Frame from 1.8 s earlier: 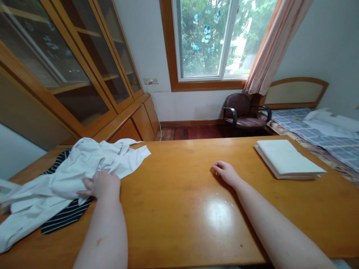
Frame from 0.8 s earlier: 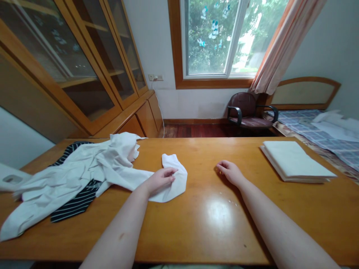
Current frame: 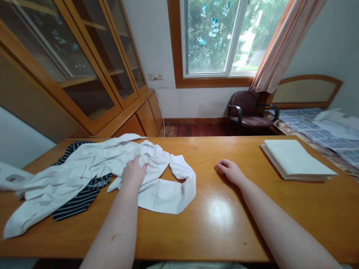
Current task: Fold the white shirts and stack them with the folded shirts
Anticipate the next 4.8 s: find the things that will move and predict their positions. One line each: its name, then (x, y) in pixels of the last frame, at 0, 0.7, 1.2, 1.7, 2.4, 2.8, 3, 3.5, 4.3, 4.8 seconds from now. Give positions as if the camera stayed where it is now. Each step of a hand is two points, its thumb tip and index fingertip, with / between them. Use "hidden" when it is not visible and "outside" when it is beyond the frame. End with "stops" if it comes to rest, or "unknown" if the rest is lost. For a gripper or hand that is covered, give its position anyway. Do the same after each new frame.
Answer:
white long-sleeved shirt: (150, 168) (185, 181) (196, 185) (197, 184) (197, 187) (197, 184) (192, 181) (190, 173) (193, 172) (199, 181)
left hand: (147, 162)/(138, 157) (184, 172)/(185, 159) (197, 182)/(203, 168) (186, 169)/(184, 160) (190, 175)/(188, 169) (182, 166)/(183, 166) (175, 162)/(176, 161) (158, 158)/(159, 152) (172, 166)/(170, 152) (172, 169)/(172, 155)
right hand: (217, 165)/(217, 169) (216, 164)/(215, 166) (215, 167)/(213, 163) (218, 165)/(216, 161) (211, 177)/(208, 169) (213, 178)/(211, 174) (214, 176)/(214, 175) (241, 153)/(239, 158) (220, 163)/(222, 151) (225, 163)/(224, 163)

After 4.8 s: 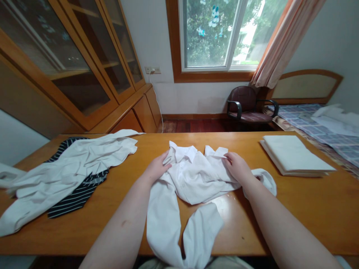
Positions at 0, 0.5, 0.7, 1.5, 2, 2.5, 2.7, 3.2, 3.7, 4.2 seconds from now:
white long-sleeved shirt: (197, 178) (198, 175) (199, 171) (196, 171) (201, 183) (201, 183) (201, 183) (198, 176) (198, 177) (200, 171)
left hand: (171, 165)/(171, 151) (167, 162)/(168, 149) (165, 160)/(166, 148) (165, 158)/(163, 149) (185, 170)/(186, 166) (180, 166)/(178, 159) (179, 166)/(177, 158) (173, 161)/(173, 155) (165, 171)/(160, 163) (163, 154)/(165, 149)
right hand: (225, 159)/(223, 159) (229, 155)/(229, 156) (235, 151)/(235, 153) (225, 159)/(222, 151) (214, 169)/(212, 164) (212, 170)/(213, 157) (214, 169)/(215, 157) (215, 169)/(215, 164) (227, 160)/(229, 161) (241, 150)/(240, 150)

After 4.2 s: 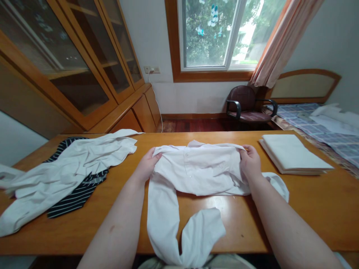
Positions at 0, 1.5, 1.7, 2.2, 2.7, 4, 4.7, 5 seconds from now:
white long-sleeved shirt: (199, 170) (199, 161) (199, 159) (199, 159) (199, 153) (200, 158) (199, 169) (197, 169)
left hand: (162, 153)/(164, 149) (171, 179)/(169, 161) (167, 175)/(164, 155) (164, 163)/(166, 162) (173, 167)/(174, 157) (177, 160)/(180, 155) (176, 162)/(173, 162) (171, 157)/(169, 158)
right hand: (240, 149)/(239, 149) (218, 170)/(219, 155) (222, 167)/(219, 158) (231, 158)/(231, 154) (217, 176)/(214, 161) (224, 157)/(217, 159) (218, 176)/(217, 180) (215, 168)/(217, 173)

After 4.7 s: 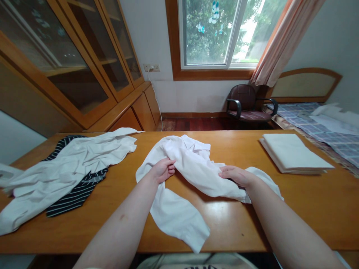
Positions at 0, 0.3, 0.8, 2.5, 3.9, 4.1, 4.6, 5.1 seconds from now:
white long-sleeved shirt: (199, 168) (198, 168) (198, 169) (194, 163) (199, 155) (199, 155) (198, 154) (198, 151)
left hand: (177, 161)/(173, 161) (171, 156)/(169, 157) (176, 171)/(182, 160) (155, 149)/(158, 150) (181, 175)/(183, 161) (180, 173)/(182, 160) (174, 174)/(170, 153) (168, 157)/(164, 159)
right hand: (218, 175)/(217, 179) (215, 167)/(217, 172) (214, 167)/(209, 168) (225, 156)/(224, 150) (218, 162)/(221, 155) (221, 158)/(225, 157) (221, 170)/(221, 158) (229, 155)/(229, 155)

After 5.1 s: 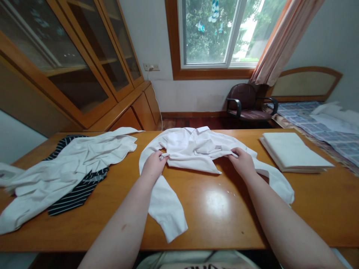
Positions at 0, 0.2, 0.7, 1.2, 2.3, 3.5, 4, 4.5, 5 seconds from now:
white long-sleeved shirt: (197, 150) (197, 150) (198, 159) (199, 164) (199, 171) (202, 164) (201, 160) stops
left hand: (168, 156)/(164, 158) (166, 152)/(164, 153) (161, 153)/(161, 152) (165, 153)/(162, 151) (163, 155)/(160, 152) (184, 177)/(185, 166) (179, 171)/(180, 158) (177, 169)/(179, 160) (173, 160)/(173, 155)
right hand: (229, 154)/(229, 154) (232, 153)/(232, 149) (222, 169)/(217, 174) (217, 170)/(213, 161) (224, 164)/(231, 169) (217, 172)/(219, 159) (215, 172)/(213, 161) (218, 165)/(219, 166) (221, 160)/(221, 162)

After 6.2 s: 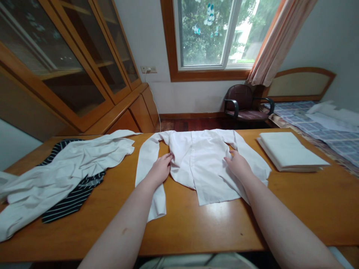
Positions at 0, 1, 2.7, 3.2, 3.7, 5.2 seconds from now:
white long-sleeved shirt: (199, 161) (199, 163) (195, 165) (193, 166) (193, 167) (197, 159)
left hand: (171, 165)/(176, 157) (174, 174)/(176, 170) unknown
right hand: (226, 157)/(230, 152) (226, 158)/(228, 150) (218, 169)/(217, 170) (225, 162)/(224, 156) (234, 188)/(235, 188) (216, 180)/(215, 182)

